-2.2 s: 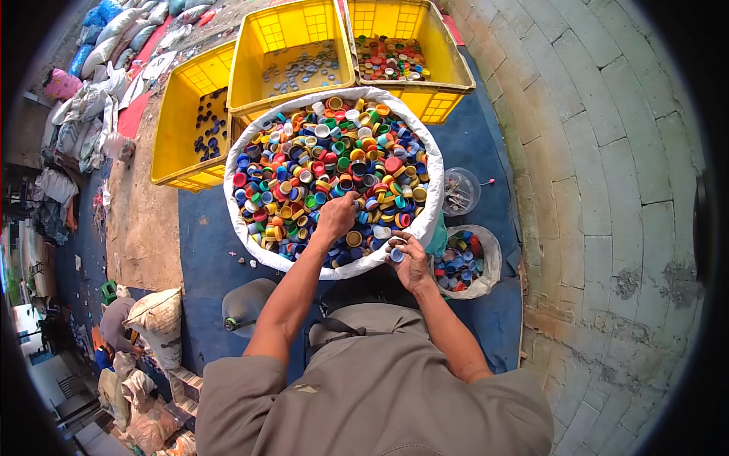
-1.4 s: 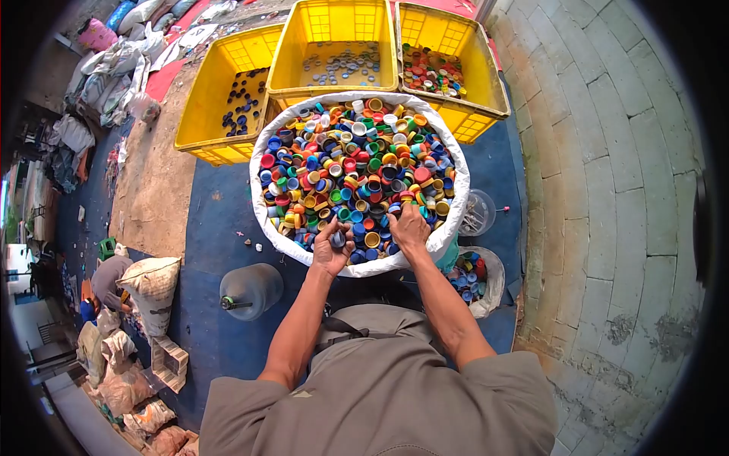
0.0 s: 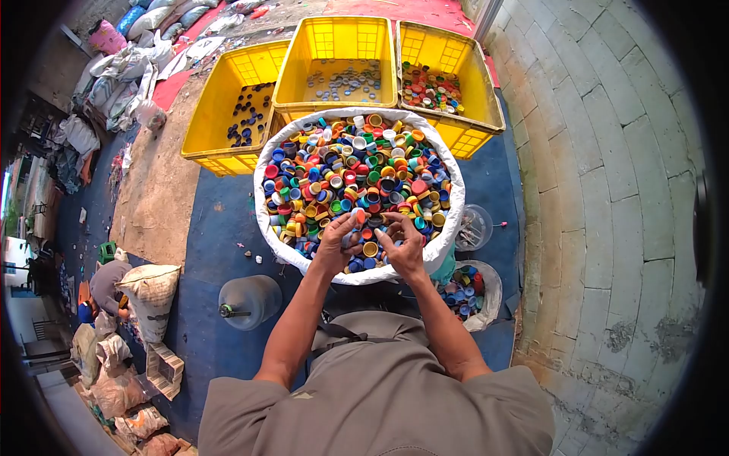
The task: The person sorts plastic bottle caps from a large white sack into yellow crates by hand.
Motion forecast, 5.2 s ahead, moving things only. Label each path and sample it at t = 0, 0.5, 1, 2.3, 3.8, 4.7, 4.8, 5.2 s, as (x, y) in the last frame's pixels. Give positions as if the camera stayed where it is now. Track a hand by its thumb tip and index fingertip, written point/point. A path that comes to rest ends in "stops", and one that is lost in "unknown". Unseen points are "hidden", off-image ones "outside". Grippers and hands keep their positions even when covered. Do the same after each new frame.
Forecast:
bunch of pale blue bottle caps: (394, 234) hidden hidden (380, 227) hidden hidden hidden hidden
bunch of pale blue bottle caps: (351, 234) (351, 217) (357, 217) (339, 227) hidden hidden hidden hidden
left hand: (353, 216)/(361, 217) (357, 225)/(346, 207) (366, 223)/(352, 214) (331, 221)/(345, 210) (323, 251)/(325, 254) (324, 267)/(326, 268) (324, 266)/(325, 267) (334, 259)/(327, 254)
right hand: (379, 230)/(384, 217) (377, 230)/(378, 220) (377, 232)/(379, 215) (389, 229)/(382, 216) (377, 240)/(387, 246) (352, 247)/(364, 226) (351, 246)/(362, 225) (359, 244)/(364, 224)

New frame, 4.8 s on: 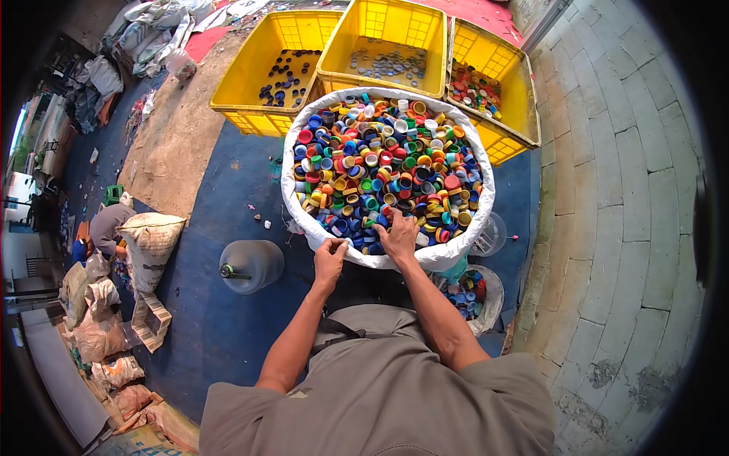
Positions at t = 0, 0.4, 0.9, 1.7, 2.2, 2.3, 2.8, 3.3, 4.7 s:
bunch of dark blue bottle caps: hidden hidden hidden (331, 221) (305, 242) (308, 245) hidden hidden (254, 124)
bunch of dark blue bottle caps: hidden hidden (406, 222) hidden hidden hidden hidden (401, 235) (282, 109)
left hand: (345, 243)/(345, 244) (357, 237)/(351, 231) (352, 236)/(354, 211) (347, 220)/(338, 207) (300, 228)/(306, 226) (305, 228)/(309, 229) (342, 237)/(332, 226) (347, 231)/(343, 222) (241, 114)/(257, 113)
right hand: (376, 227)/(392, 209) (384, 227)/(393, 208) (410, 223)/(413, 214) (381, 232)/(384, 229) (357, 217)/(371, 202) (356, 216)/(370, 202) (373, 214)/(382, 205) (410, 237)/(405, 226) (299, 110)/(295, 110)

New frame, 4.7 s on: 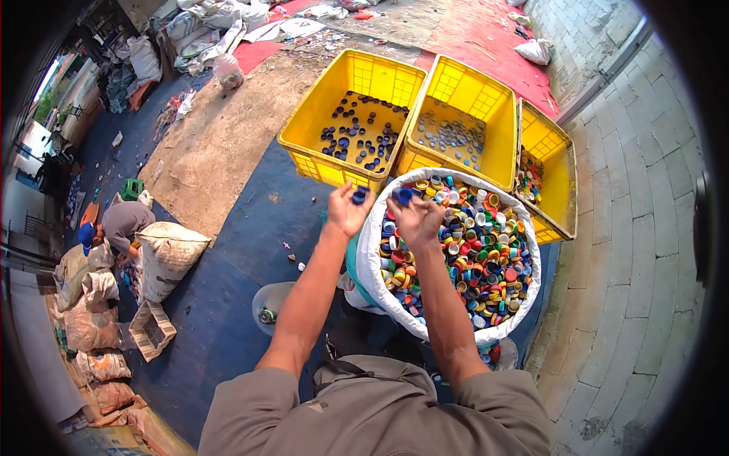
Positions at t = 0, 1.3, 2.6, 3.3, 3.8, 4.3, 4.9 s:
bunch of light blue bottle caps: hidden hidden (366, 290) (374, 253) (380, 229) (380, 224) (384, 284)
bunch of light blue bottle caps: hidden hidden hidden hidden (427, 299) (438, 305) (450, 228)
left hand: (347, 181)/(362, 184) (409, 256)/(403, 241) (364, 275)/(368, 281) (369, 271)/(367, 268) (388, 232)/(384, 216) (388, 223)/(387, 213) (384, 280)/(387, 273)
right hand: (421, 203)/(417, 202) (456, 330)/(458, 317) (420, 264)/(427, 250) (423, 254)/(421, 238) (435, 299)/(435, 290) (451, 302)/(443, 296) (444, 232)/(451, 224)

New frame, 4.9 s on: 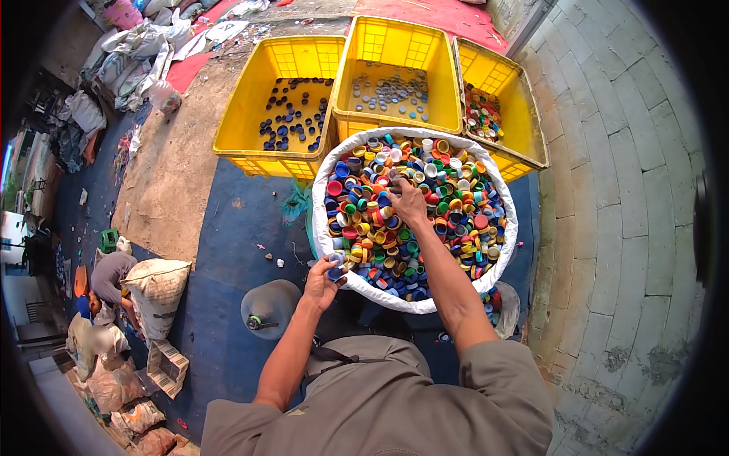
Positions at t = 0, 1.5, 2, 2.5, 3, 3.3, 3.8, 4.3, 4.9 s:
bunch of light blue bottle caps: (335, 267) (406, 279) (403, 254) hidden hidden hidden hidden hidden hidden
bunch of light blue bottle caps: (395, 189) (459, 270) (430, 264) hidden hidden hidden hidden hidden hidden
left hand: (334, 262)/(337, 254) (401, 263)/(412, 264) (398, 237)/(409, 240) (381, 134)/(397, 142) (371, 255)/(370, 256) (381, 276)/(380, 277) stops
right hand: (389, 195)/(396, 184) (463, 264)/(459, 254) (440, 265)/(427, 253) (474, 192)/(463, 174) (435, 290)/(439, 286) (431, 275)/(442, 260) (426, 263)/(434, 247) (421, 259)/(432, 247) (422, 266)/(430, 251)

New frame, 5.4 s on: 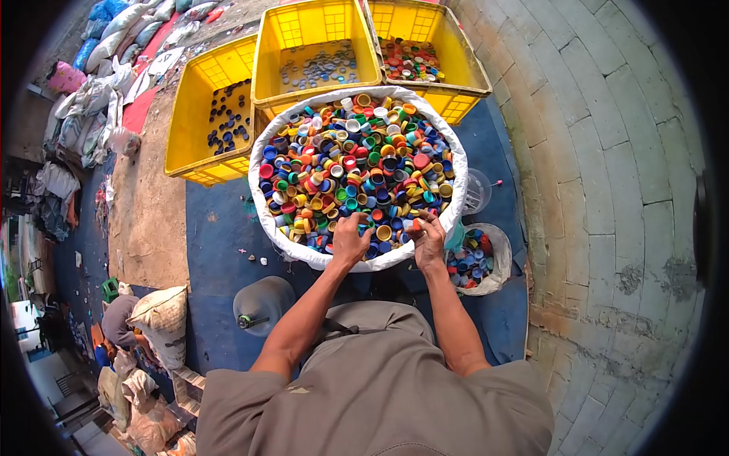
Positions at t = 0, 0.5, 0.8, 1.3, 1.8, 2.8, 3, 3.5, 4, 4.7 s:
bunch of orange-red bottle caps: (413, 228) (428, 250) (430, 245) (414, 243) (405, 247) (404, 248) (396, 237) (375, 210) (355, 182) (360, 219)
bunch of red bottle caps: hidden hidden hidden (335, 217) hidden hidden hidden (309, 259) hidden hidden
left hand: (371, 230)/(365, 218) (382, 219)/(373, 207) (375, 205)/(373, 203) (333, 204)/(340, 203) (332, 209)/(339, 211) (343, 213)/(335, 203) (333, 217)/(332, 212) (305, 238)/(309, 240) (299, 228)/(289, 223) (290, 208)/(284, 204)
right hand: (421, 220)/(421, 212) (437, 248)/(433, 237) (437, 240)/(434, 229) (412, 232)/(410, 227) (403, 234)/(399, 229) (400, 231)/(399, 229) (381, 221)/(388, 217) (353, 187)/(354, 174) (354, 181)/(361, 171) (365, 217)/(355, 206)

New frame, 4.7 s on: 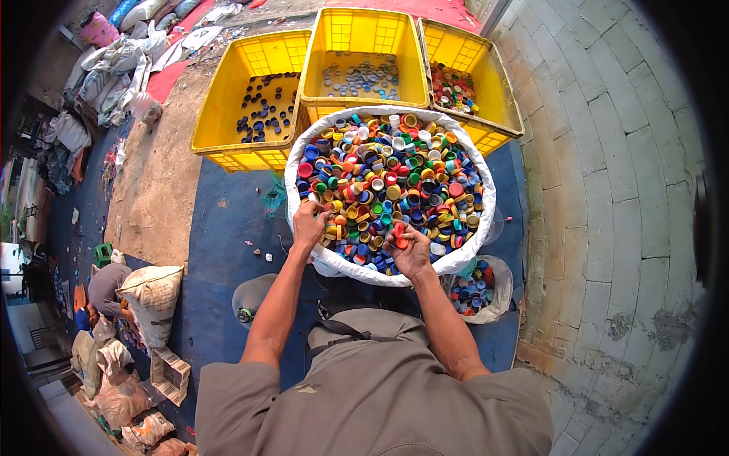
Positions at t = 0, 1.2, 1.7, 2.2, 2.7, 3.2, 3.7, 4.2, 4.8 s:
bunch of orange-red bottle caps: (400, 236) (514, 94) hidden hidden hidden hidden hidden hidden hidden
bunch of teal bottle caps: hidden hidden hidden hidden hidden (414, 238) (444, 260) (457, 263) (460, 226)
left hand: (328, 212)/(322, 207) (451, 61)/(457, 87) (370, 196)/(380, 197) (366, 248)/(365, 248) (356, 259)/(356, 258) (378, 247)/(369, 240) (411, 214)/(409, 190) (412, 211)/(409, 188) (389, 246)/(393, 237)
right hand: (405, 235)/(397, 223) (531, 136)/(513, 121) (448, 256)/(448, 245) (409, 243)/(415, 229) (390, 227)/(396, 203) (410, 235)/(419, 222) (454, 259)/(452, 246) (467, 260)/(461, 253) (458, 230)/(469, 219)

